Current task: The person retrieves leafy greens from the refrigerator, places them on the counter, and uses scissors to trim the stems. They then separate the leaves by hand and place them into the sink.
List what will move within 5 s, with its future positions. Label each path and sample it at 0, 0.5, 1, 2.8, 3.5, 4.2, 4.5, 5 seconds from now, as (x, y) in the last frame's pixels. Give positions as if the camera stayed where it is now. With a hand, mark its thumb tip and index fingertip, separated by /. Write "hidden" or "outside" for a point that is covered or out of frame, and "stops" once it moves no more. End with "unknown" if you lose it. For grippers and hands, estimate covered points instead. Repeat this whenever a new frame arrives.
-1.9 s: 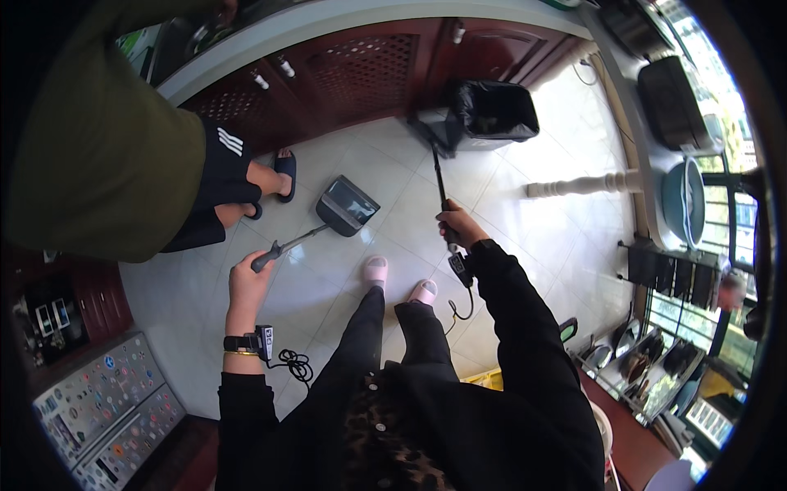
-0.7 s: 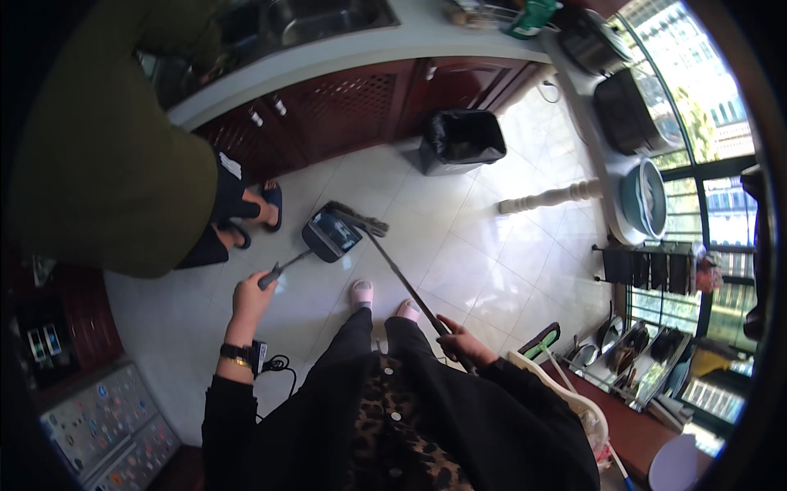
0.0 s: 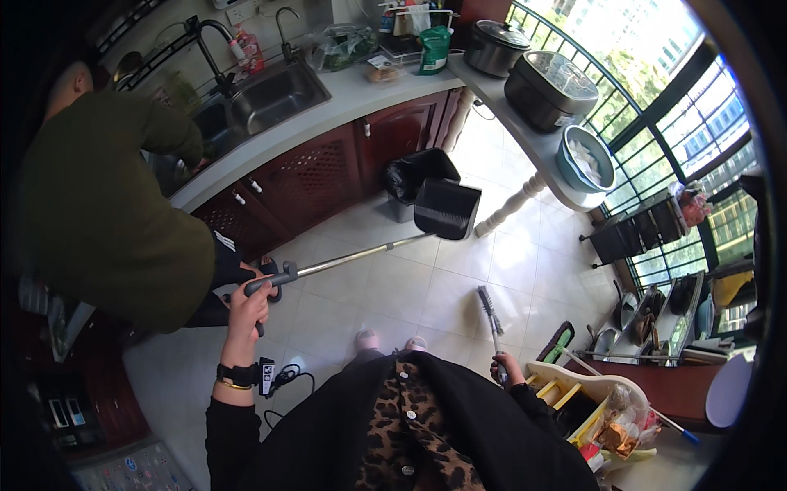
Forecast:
gray long-handled dustpan: (445, 209) (442, 167) (420, 168) (363, 327) (359, 317) (358, 309) (359, 305) (355, 301)
gray broom: (489, 311) (451, 319) (424, 306) (399, 313) (340, 336) (343, 320) stops
left hand: (267, 283)/(272, 282) (317, 289)/(333, 291) (356, 325)/(367, 326) (376, 349)/(364, 353) (397, 352)/(383, 327) (392, 354)/(393, 321) (387, 352)/(391, 324) (379, 339)/(382, 320)
right hand: (495, 357)/(498, 356) (481, 377)/(484, 374) (470, 378)/(471, 365) (467, 337)/(471, 342) (381, 361)/(383, 364) (394, 350)/(384, 345) (382, 349)/(374, 345) (371, 319)/(373, 334)

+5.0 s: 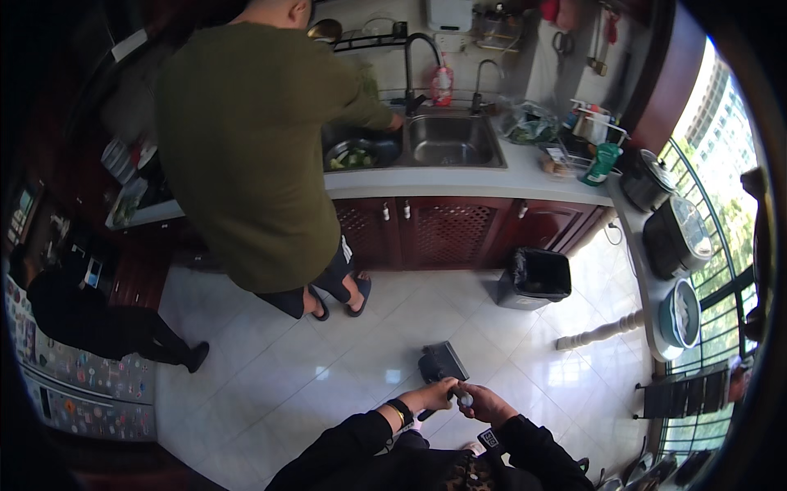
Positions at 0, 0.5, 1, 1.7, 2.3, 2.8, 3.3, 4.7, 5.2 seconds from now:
gray long-handled dustpan: (445, 361) (520, 408) (640, 451) (682, 391) (685, 343) (680, 341) hidden hidden hidden
gray broom: (430, 371) (505, 413) (647, 438) (686, 382) (688, 342) (685, 341) hidden hidden hidden
left hand: (448, 405)/(460, 389) (499, 398)/(509, 388) (655, 440)/(658, 442) (699, 365)/(701, 362) (625, 436)/(618, 433) (648, 428)/(644, 424) (664, 425)/(660, 415) outside (260, 474)/(266, 474)
right hand: (461, 386)/(454, 399) (563, 432)/(570, 414) (628, 438)/(637, 418) (709, 353)/(709, 355) (705, 328)/(704, 333) (704, 330)/(700, 338) (672, 384)/(669, 385) (362, 366)/(365, 367) (267, 353)/(270, 354)

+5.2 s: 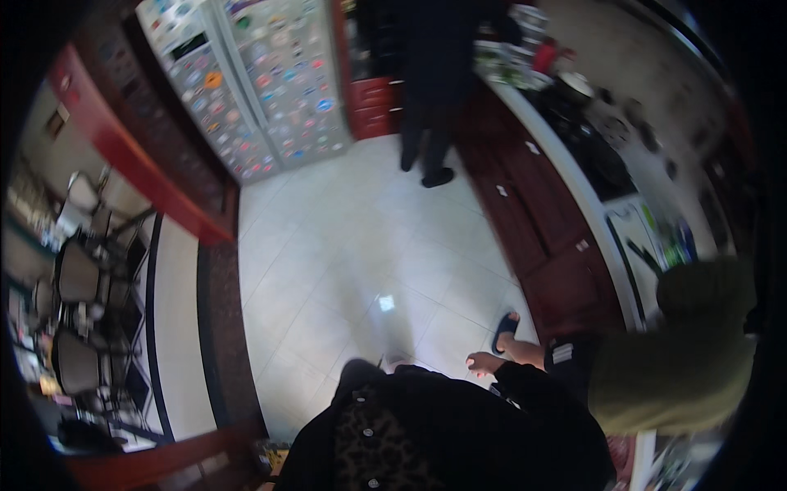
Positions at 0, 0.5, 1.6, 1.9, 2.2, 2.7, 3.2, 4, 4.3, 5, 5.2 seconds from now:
right refrigerator door with stickers: (289, 74) (289, 74) (289, 74) (238, 25) (242, 24) (301, 43) (383, 68) (401, 101) (330, 66) stops
left hand: (321, 412)/(322, 412) (288, 348)/(291, 352) (192, 160)/(198, 168) (186, 149)/(192, 158) (187, 154)/(191, 162) (198, 156)/(199, 162) (222, 156)/(219, 163) (279, 125)/(280, 129) (271, 138)/(273, 141) (259, 137)/(260, 138) (260, 135)/(260, 133)
right hand: (471, 370)/(470, 371) (384, 256)/(387, 258) (282, 91)/(283, 86) (236, 59)/(239, 59) (235, 61)/(238, 62) (299, 73)/(306, 71) (404, 83)/(407, 86) (406, 161)/(407, 166) (312, 161)/(312, 168) (298, 110)/(297, 112) (296, 118)/(297, 120)

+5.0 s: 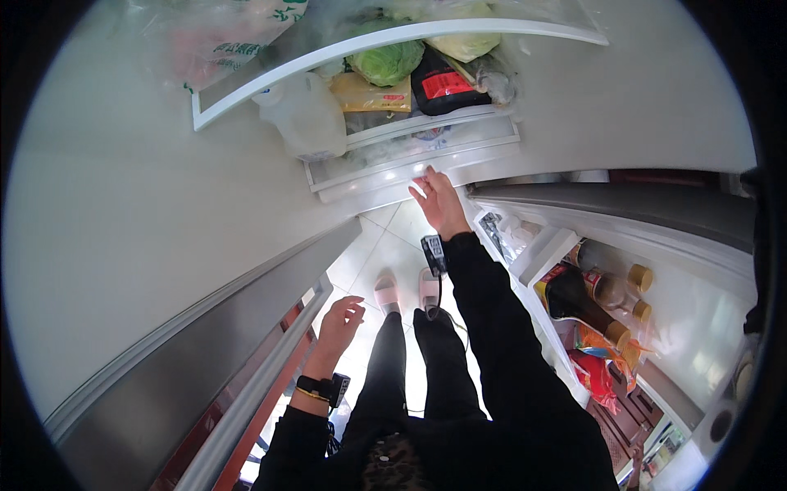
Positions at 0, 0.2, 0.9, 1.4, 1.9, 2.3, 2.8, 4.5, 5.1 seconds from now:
clear crisper drawer: (416, 166) (425, 195) (427, 208) stops
clear plastic bag of green vegetables: hidden (380, 193) (383, 196) (406, 193) (368, 209) (372, 204) stops
white plastic bag with blue and red logo: (433, 135) (433, 135) (433, 135) (433, 135) (433, 135) (441, 186) (430, 235) (460, 178) (439, 180)
left hand: (362, 311)/(360, 299) (365, 306)/(354, 285) (366, 293)/(357, 252) (367, 292)/(356, 251) (380, 282)/(375, 245) (378, 284)/(375, 252) (383, 288)/(399, 264) (446, 202)/(444, 185) (468, 212)/(462, 209)
right hand: (431, 171)/(430, 175) (435, 208)/(432, 202) (402, 230)/(408, 217) (476, 183)/(474, 176) (401, 239)/(392, 226) (441, 197)/(443, 184) (392, 309)/(387, 307) (445, 213)/(431, 194) (449, 182)/(451, 144)

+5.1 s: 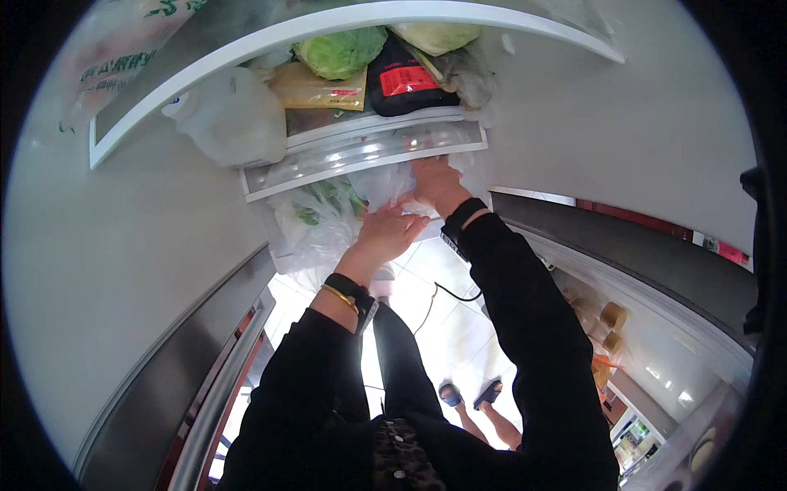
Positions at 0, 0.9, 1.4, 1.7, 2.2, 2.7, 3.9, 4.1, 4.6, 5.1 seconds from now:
clear plastic bag of green vegetables: (322, 212) (322, 212) (322, 212) (322, 212) (322, 212) (322, 212) (338, 212) (367, 202) (392, 197) (314, 211)
white plastic bag with blue and red logo: (393, 187) (406, 189) (405, 192) (393, 188) (393, 189) (399, 187) (431, 193) (428, 191) (417, 184) (409, 178)
left hand: (424, 223)/(417, 217) (410, 212)/(393, 203) (411, 211)/(391, 210) (411, 211)/(399, 204) (409, 214)/(398, 210) (410, 203)/(395, 184) (325, 291)/(297, 260) (335, 292)/(308, 260) (336, 286)/(314, 254) (360, 253)/(353, 216)
right hand: (404, 187)/(408, 145) (429, 209)/(451, 195) (443, 213)/(455, 197) (421, 179)/(429, 141) (439, 190)/(433, 137) (448, 199)/(444, 190) (389, 197)/(375, 194) (441, 193)/(431, 187) (470, 187)/(460, 176) (396, 190)/(406, 167)

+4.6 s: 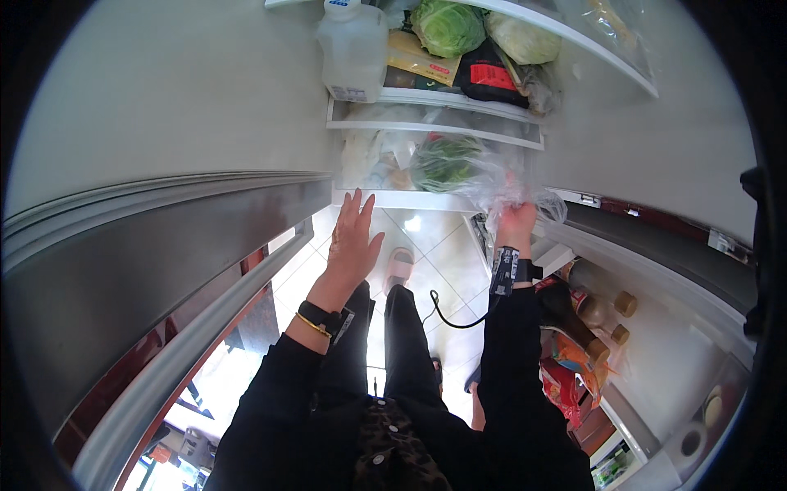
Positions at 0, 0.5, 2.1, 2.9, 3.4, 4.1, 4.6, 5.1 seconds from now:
clear crisper drawer: (433, 184) (433, 184) (426, 166) (404, 147) stops
clear plastic bag of green vegetables: (455, 167) (384, 158) hidden hidden hidden hidden hidden hidden
left hand: (379, 236)/(370, 198) (413, 210)/(418, 172) (324, 329)/(317, 296) (273, 392)/(259, 374) (281, 394)/(269, 376) (268, 382)/(260, 366) (268, 363)/(262, 345) (253, 320)/(252, 309)
right hand: (519, 181)/(513, 169) (452, 170)/(465, 155) (406, 156)/(405, 149) outside outside (435, 58)/(437, 16) (448, 145)/(454, 129) (496, 373)/(497, 361)

